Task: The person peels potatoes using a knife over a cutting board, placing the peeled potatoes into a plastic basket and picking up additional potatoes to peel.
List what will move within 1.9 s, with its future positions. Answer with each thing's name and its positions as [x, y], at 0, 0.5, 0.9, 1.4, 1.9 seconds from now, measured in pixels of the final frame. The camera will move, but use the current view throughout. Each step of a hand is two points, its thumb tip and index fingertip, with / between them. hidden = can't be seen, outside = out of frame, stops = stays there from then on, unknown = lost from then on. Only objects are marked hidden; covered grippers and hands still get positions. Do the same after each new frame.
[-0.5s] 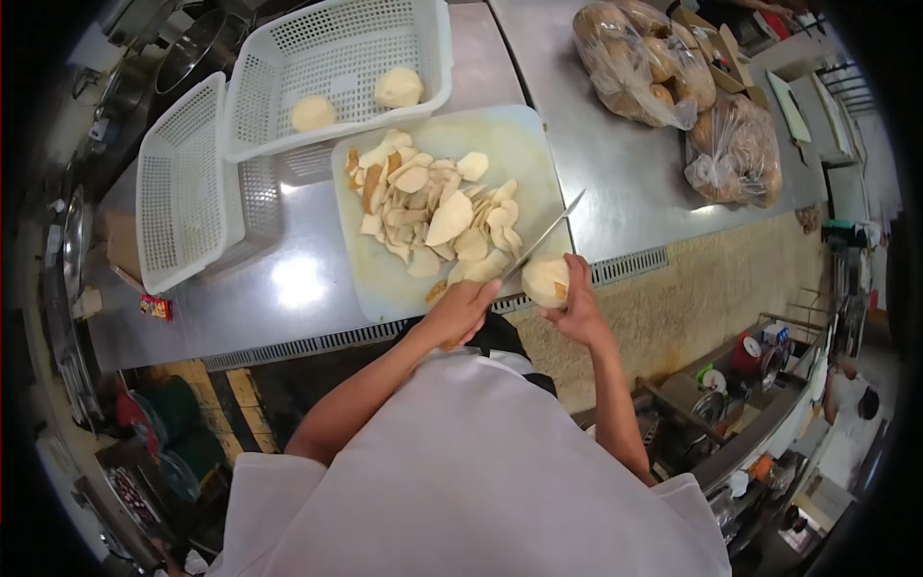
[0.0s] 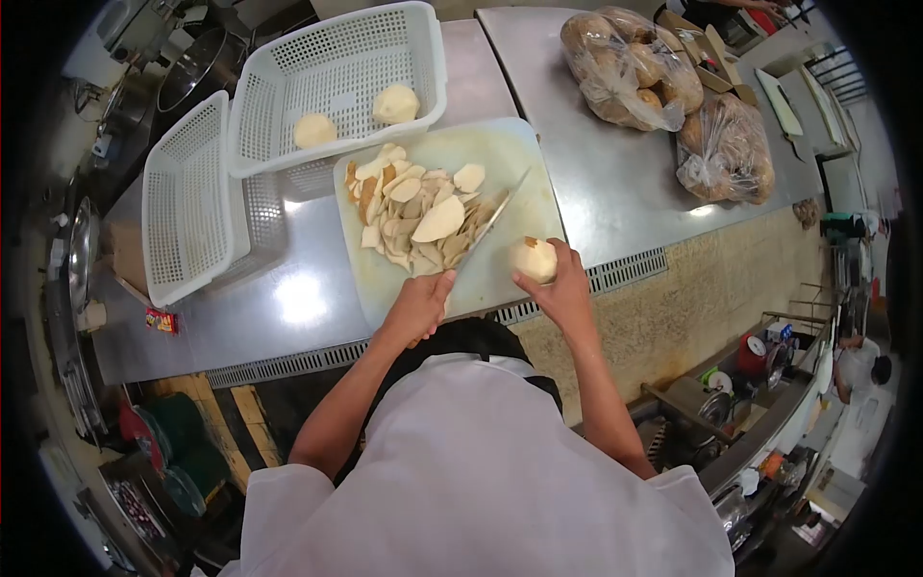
steel cleaver knife: [487, 224] [514, 260] [510, 243] [515, 284] [537, 261]
mostly peeled potato: [534, 260] [531, 259] [529, 258] [552, 279] [547, 279]
left hand: [454, 274]/[451, 301] [472, 313]/[464, 302] [462, 299]/[459, 291] [463, 342]/[462, 328] [493, 308]/[489, 302]
right hand: [519, 277]/[555, 241] [523, 279]/[546, 246] [518, 278]/[548, 236] [548, 297]/[566, 254] [554, 298]/[569, 260]

